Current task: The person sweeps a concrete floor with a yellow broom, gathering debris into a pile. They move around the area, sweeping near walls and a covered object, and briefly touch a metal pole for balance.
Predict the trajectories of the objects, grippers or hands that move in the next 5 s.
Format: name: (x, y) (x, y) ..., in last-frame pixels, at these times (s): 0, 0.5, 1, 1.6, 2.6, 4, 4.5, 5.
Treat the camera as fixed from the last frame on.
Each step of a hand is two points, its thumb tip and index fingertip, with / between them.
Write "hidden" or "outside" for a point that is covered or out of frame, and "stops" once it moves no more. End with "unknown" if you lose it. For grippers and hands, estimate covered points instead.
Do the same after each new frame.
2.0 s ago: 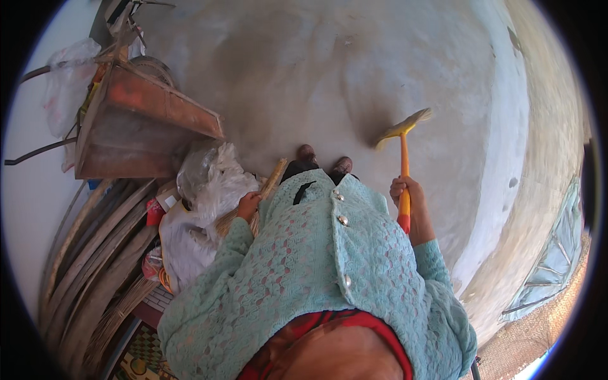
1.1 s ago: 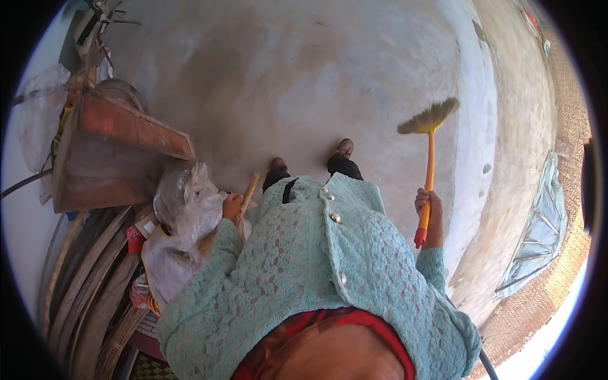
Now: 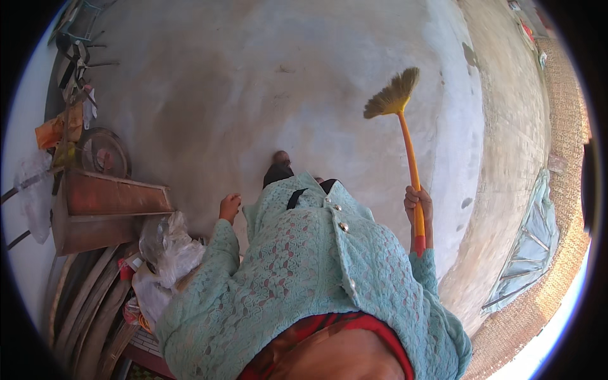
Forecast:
yellow broom with orange handle: (408, 144) (407, 139) (393, 59) (456, 134) (475, 55) (476, 101) (468, 159) (484, 139)
left hand: (239, 198)/(240, 195) (239, 183)/(240, 182) (267, 183)/(268, 182) (285, 123)/(282, 123) (357, 28)/(353, 31) (371, 37)/(364, 37) (413, 39)/(405, 38) (426, 44)/(419, 43)
right hand: (414, 191)/(414, 184) (409, 141)/(407, 142) (409, 88)/(407, 84) (447, 143)/(448, 143) (469, 70)/(464, 70) (472, 113)/(469, 112) (464, 167)/(461, 168) (483, 159)/(478, 154)

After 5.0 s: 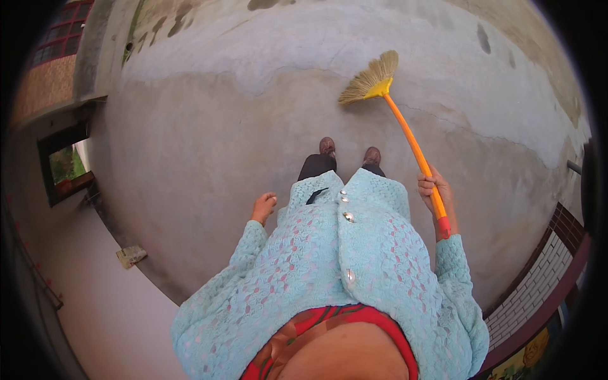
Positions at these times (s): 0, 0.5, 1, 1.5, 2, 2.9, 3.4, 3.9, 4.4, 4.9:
yellow broom with orange handle: (406, 128) (446, 165) (412, 197) (413, 262) (319, 286) (365, 287) (358, 285) (377, 283) (371, 255) (434, 254)
left hand: (274, 198)/(275, 196) (275, 170)/(276, 169) (273, 130)/(274, 130) (354, 120)/(354, 116) (385, 96)/(384, 94) (411, 87)/(408, 84) (363, 47)/(363, 48) (408, 91)/(406, 88) (373, 68)/(372, 66) (369, 63)/(369, 61)
right hand: (429, 177)/(423, 159) (445, 188)/(444, 185) (390, 233)/(390, 226) (367, 270)/(372, 266) (302, 274)/(301, 273) (330, 282)/(337, 280) (343, 278)/(342, 279) (339, 276)/(345, 274) (362, 244)/(357, 247) (421, 243)/(417, 247)

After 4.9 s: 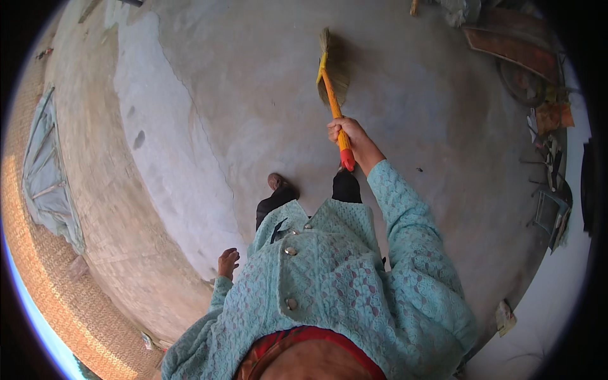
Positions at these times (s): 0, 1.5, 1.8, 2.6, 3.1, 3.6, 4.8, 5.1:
yellow broom with orange handle: (332, 97) (442, 73) (454, 67) (287, 17) (325, 14) (249, 26) (241, 8) (249, 4)
left hand: (236, 253)/(237, 248) (240, 143)/(242, 141) (249, 179)/(249, 178) (298, 197)/(298, 196) (300, 192)/(301, 192) (307, 209)/(309, 208) (323, 165)/(324, 166) (318, 158)/(319, 161)
right hand: (331, 125)/(339, 124) (456, 112)/(454, 102) (458, 77)/(461, 79) (297, 17)/(301, 17) (344, 11)/(352, 10) (265, 16)/(265, 23) outside outside

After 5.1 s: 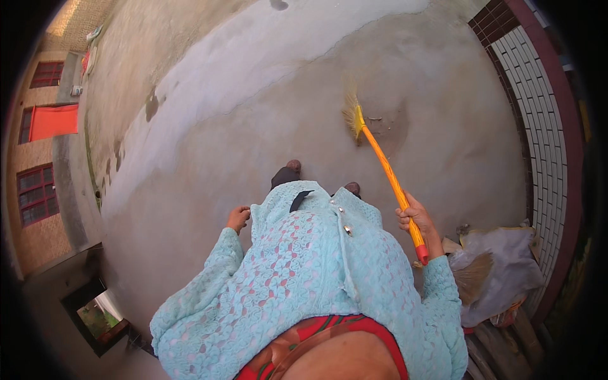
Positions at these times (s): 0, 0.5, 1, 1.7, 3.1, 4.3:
yellow broom with orange handle: (380, 156) (399, 119) (315, 53) (365, 52) (414, 82) (410, 42)
left hand: (250, 210)/(251, 208) (254, 205)/(255, 205) (257, 185)/(259, 185) (257, 189)/(259, 190) (260, 94)/(262, 97) (247, 57)/(248, 60)
right hand: (403, 213)/(400, 190) (425, 156)/(420, 142) (363, 84)/(352, 75) (385, 70)/(383, 71) (423, 135)/(427, 128) (410, 51)/(411, 54)

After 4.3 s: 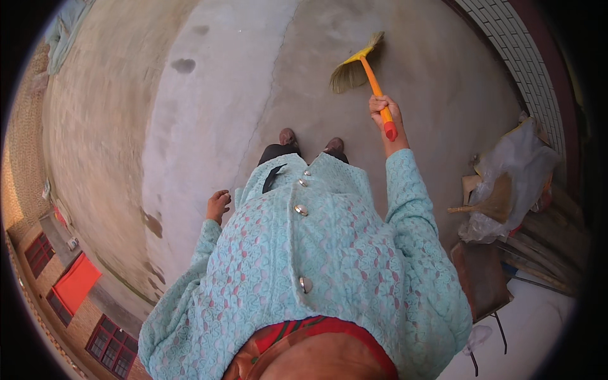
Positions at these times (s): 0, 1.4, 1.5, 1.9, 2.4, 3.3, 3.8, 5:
yellow broom with orange handle: (372, 81) (362, 50) (372, 47) (435, 110) (414, 78) (456, 61) (451, 25) (484, 20)
left hand: (227, 194)/(228, 191) (237, 208)/(238, 205) (238, 202)/(239, 199) (247, 183)/(248, 181) (251, 177)/(251, 175) (281, 115)/(281, 115) (310, 94)/(308, 94) (360, 43)/(357, 45)
right hand: (379, 96)/(380, 97) (376, 61)/(379, 63) (391, 66)/(392, 67) (442, 149)/(442, 146) (417, 92)/(418, 93) (454, 75)/(456, 77) (469, 61)/(461, 52) (507, 58)/(498, 48)

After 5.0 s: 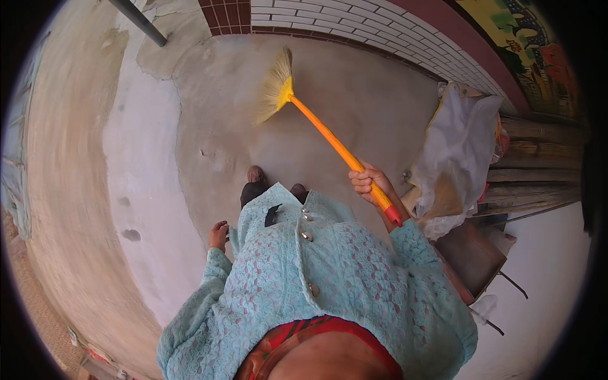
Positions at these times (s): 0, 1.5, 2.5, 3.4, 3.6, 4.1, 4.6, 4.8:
yellow broom with orange handle: (321, 128) (454, 108) (425, 123) (404, 141) (405, 137) (429, 116) (436, 85) (435, 89)
thin wooden stick: hidden hidden (412, 57) (390, 62) (392, 64) (387, 61) (390, 39) (386, 36)
left hand: (227, 226)/(227, 223) (352, 63)/(348, 64) (394, 65)/(391, 65) (372, 64)/(370, 62) (372, 65)/(370, 65) (356, 74)/(353, 74) (354, 60)/(350, 61) (349, 58)/(345, 59)
right hand: (361, 175)/(350, 160) (455, 143)/(454, 138) (426, 160)/(426, 157) (402, 170)/(402, 174) (406, 165)/(404, 170) (427, 150)/(428, 150) (425, 85)/(423, 88) (427, 102)/(426, 104)

